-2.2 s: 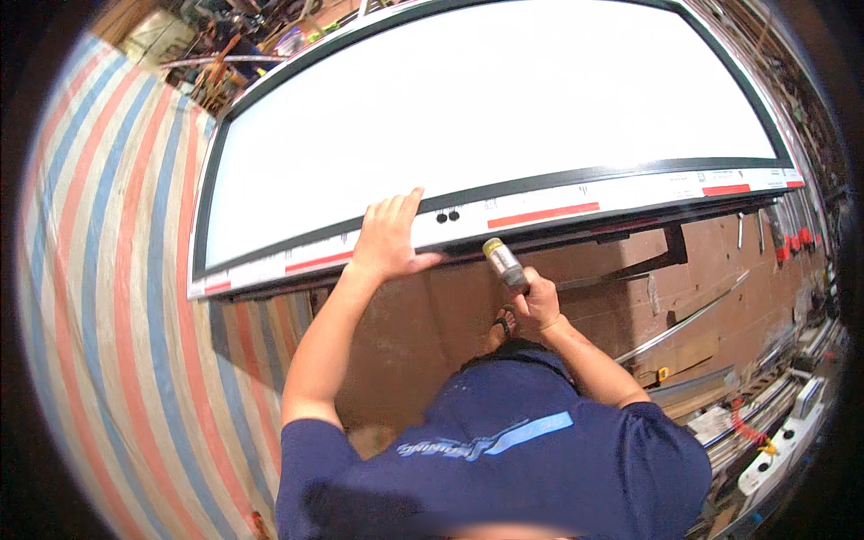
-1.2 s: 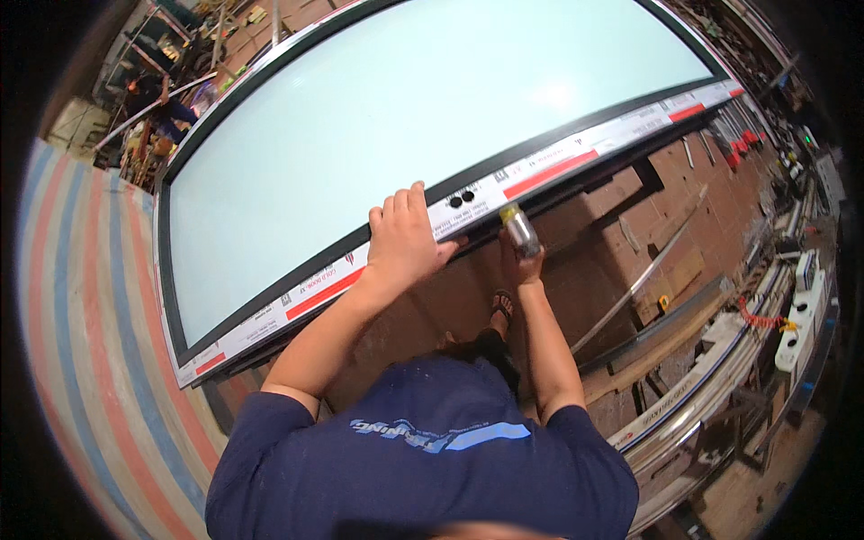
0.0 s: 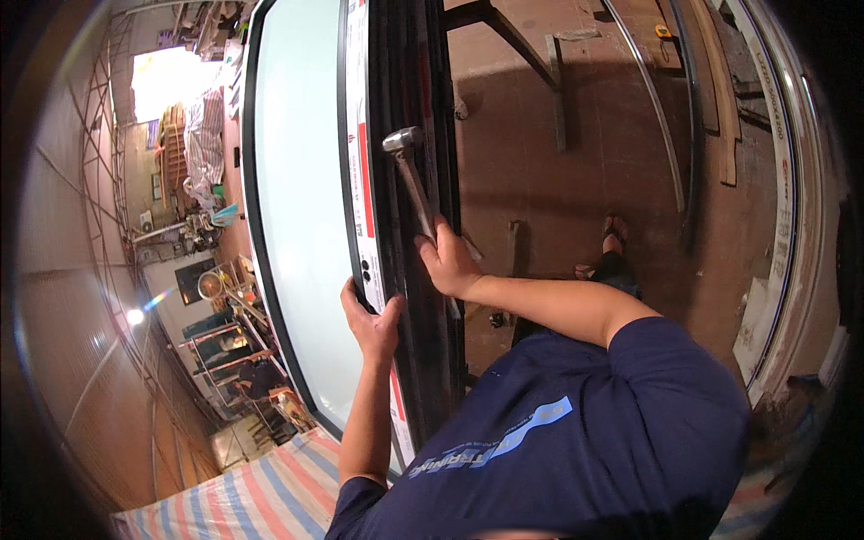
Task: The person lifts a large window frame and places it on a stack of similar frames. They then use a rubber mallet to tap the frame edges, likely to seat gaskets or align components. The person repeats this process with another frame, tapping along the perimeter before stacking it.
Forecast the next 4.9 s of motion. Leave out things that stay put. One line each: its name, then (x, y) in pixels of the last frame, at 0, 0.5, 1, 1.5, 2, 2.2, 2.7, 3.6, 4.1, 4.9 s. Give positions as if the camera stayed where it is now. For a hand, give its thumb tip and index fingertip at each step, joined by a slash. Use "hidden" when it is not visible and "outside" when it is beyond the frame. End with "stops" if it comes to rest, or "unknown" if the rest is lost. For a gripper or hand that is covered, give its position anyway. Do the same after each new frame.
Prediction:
metal mallet with yellow and black tips: (417, 196) (443, 207) (476, 224) (489, 250) (470, 284) (457, 267) (460, 222) (472, 307) (468, 292) (482, 282)
left hand: (396, 299)/(352, 278) (396, 299)/(355, 279) (405, 297)/(355, 275) (397, 280)/(352, 257) (395, 272)/(355, 251) (394, 271)/(353, 250) (396, 273)/(355, 250) (391, 267)/(353, 247) (393, 268)/(350, 247) (383, 263)/(350, 245)
right hand: (417, 232)/(426, 218) (433, 243)/(438, 235) (459, 272)/(458, 256) (462, 300)/(464, 286) (458, 324)/(460, 315) (453, 304)/(455, 294) (450, 250)/(455, 254) (469, 340)/(472, 329) (465, 323)/(471, 313) (478, 311)/(478, 303)

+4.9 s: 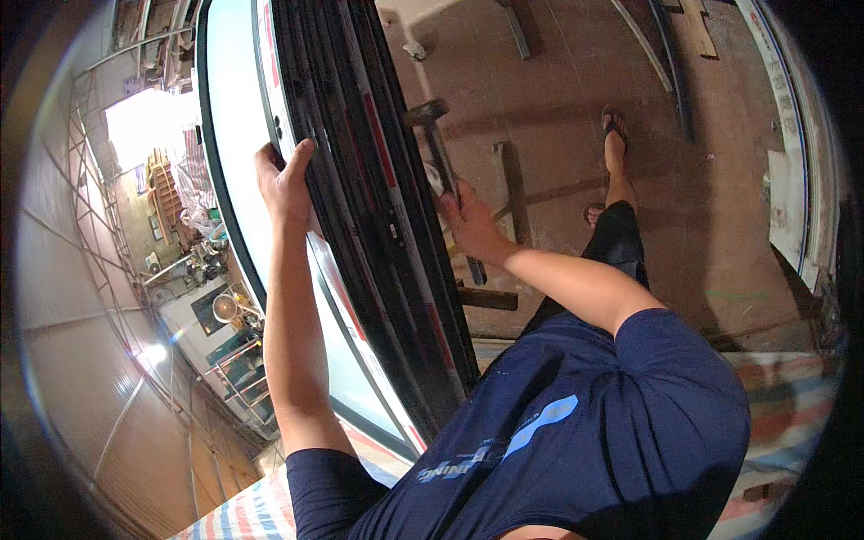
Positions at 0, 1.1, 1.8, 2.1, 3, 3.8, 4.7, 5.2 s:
metal mallet with yellow and black tips: (443, 161) (459, 135) (458, 15) outside outside outside outside outside
left hand: (306, 140)/(278, 143) (305, 150)/(281, 149) (317, 154)/(284, 151) (327, 161)/(288, 159) (334, 177)/(286, 176) (302, 31)/(260, 46) outside outside
right hand: (445, 195)/(447, 192) (452, 164)/(461, 165) (438, 33)/(444, 47) outside outside outside outside outside

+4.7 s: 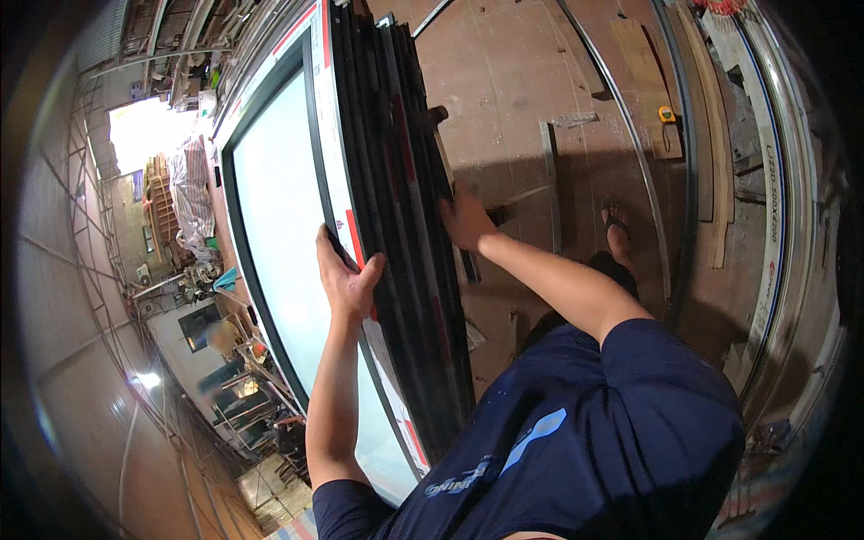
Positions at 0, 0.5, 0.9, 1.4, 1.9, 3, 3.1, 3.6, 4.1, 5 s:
metal mallet with yellow and black tips: (445, 165) (478, 96) (427, 95) (451, 84) (389, 130) (448, 239) (457, 229) (444, 236) (506, 156) (462, 56)
left hand: (381, 257)/(326, 223) (379, 264)/(321, 231) (378, 266)/(328, 234) (382, 264)/(327, 233) (381, 262)/(326, 232) (377, 245)/(323, 223) (368, 251)/(330, 237) (387, 323)/(361, 313) (380, 321)/(362, 311) (389, 334)/(367, 322)
right hand: (440, 199)/(450, 192) (465, 128)/(463, 135) (421, 126)/(433, 126) (439, 109)/(443, 121) (392, 172)/(404, 159) (452, 277)/(457, 272) (457, 263)/(462, 260) (445, 265)/(450, 257) (467, 189)/(463, 192) (436, 80)/(443, 81)

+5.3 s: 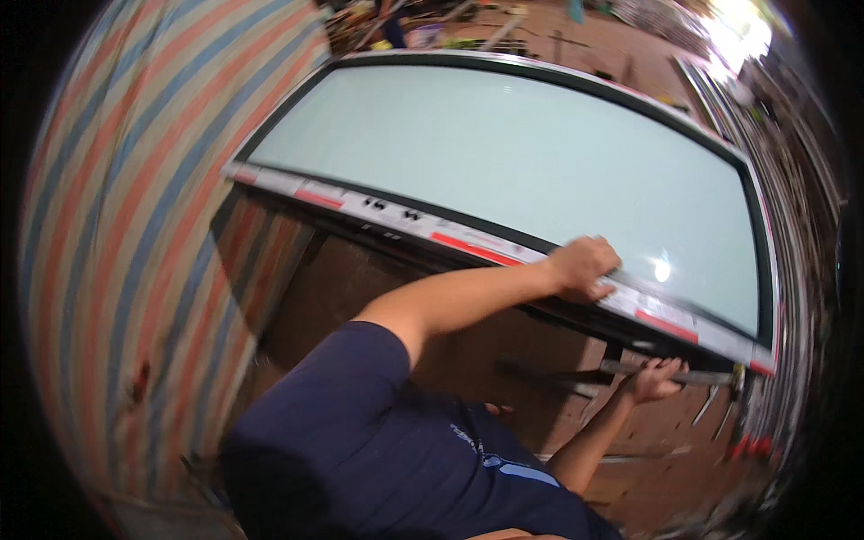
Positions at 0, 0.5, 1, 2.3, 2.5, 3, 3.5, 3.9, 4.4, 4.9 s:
metal mallet with yellow and black tips: (690, 377) (449, 233) (310, 256) (238, 205) (211, 241) (239, 178) (231, 172) (233, 188) (224, 228) (227, 238)
left hand: (609, 292)/(609, 271) (498, 251)/(479, 213) (502, 225)/(506, 202) (389, 217)/(392, 183) (380, 217)/(390, 184) (324, 188)/(324, 157) (323, 187)/(327, 158) (326, 182)/(336, 164) (337, 165)/(335, 152) (346, 167)/(345, 151)
right hand: (678, 360)/(684, 360) (473, 282)/(469, 246) (325, 257)/(327, 242) (249, 204)/(263, 196) (223, 232)/(228, 223) (246, 179)/(252, 172) (232, 172)/(239, 165) (233, 188)/(240, 181) (226, 217)/(234, 208) (227, 228)/(237, 218)

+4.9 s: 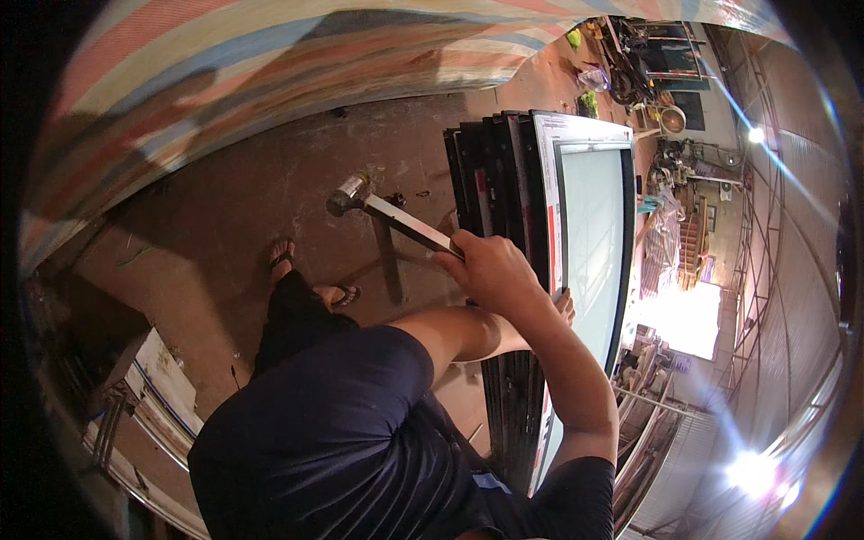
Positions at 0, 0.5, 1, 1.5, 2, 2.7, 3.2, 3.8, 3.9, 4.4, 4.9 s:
metal mallet with yellow and black tips: (404, 223) (432, 234) (419, 225) (441, 252) (456, 277) (451, 320) (475, 320) (436, 415) (433, 410) (449, 379) (471, 311)
left hand: (553, 336)/(563, 314) (561, 339)/(567, 326) (556, 333)/(569, 315) (559, 335)/(569, 311) (554, 350)/(566, 327) (546, 352)/(560, 328) (531, 339)/(558, 318) (509, 307)/(555, 299) (507, 311)/(555, 304) (522, 310)/(558, 298) (534, 318)/(561, 306)
right hand: (446, 254)/(467, 255) (475, 271)/(497, 271) (460, 271)/(480, 272) (471, 282)/(490, 286) (487, 313)/(504, 304) (490, 354)/(507, 353) (498, 359)/(514, 345) (417, 440)/(419, 438) (410, 434)/(410, 435) (441, 381)/(437, 381) (479, 303)/(471, 289)

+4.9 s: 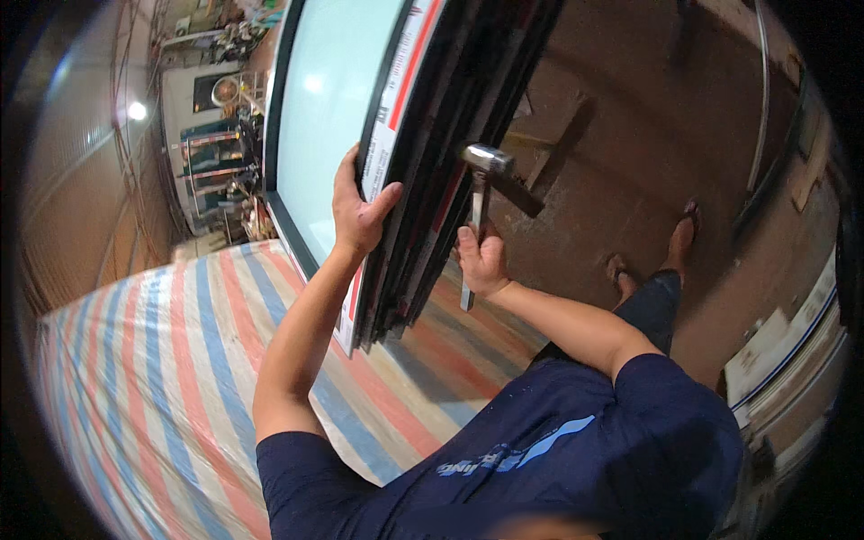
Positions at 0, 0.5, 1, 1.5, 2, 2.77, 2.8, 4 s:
metal mallet with yellow and black tips: (479, 205) (511, 206) (489, 183) (472, 169) (470, 173) (568, 196) (568, 206) (478, 250)
left hand: (398, 186)/(360, 148) (393, 179)/(362, 148) (392, 179)/(361, 150) (390, 179)/(359, 152) (393, 175)/(364, 148) (399, 171)/(359, 138) (401, 171)/(360, 135) (382, 244)/(343, 207)
right hand: (459, 228)/(460, 237) (462, 217)/(463, 212) (471, 205)/(477, 201) (451, 197)/(453, 202) (448, 206)/(455, 201) (529, 222)/(511, 225) (531, 226)/(508, 230) (439, 276)/(444, 269)

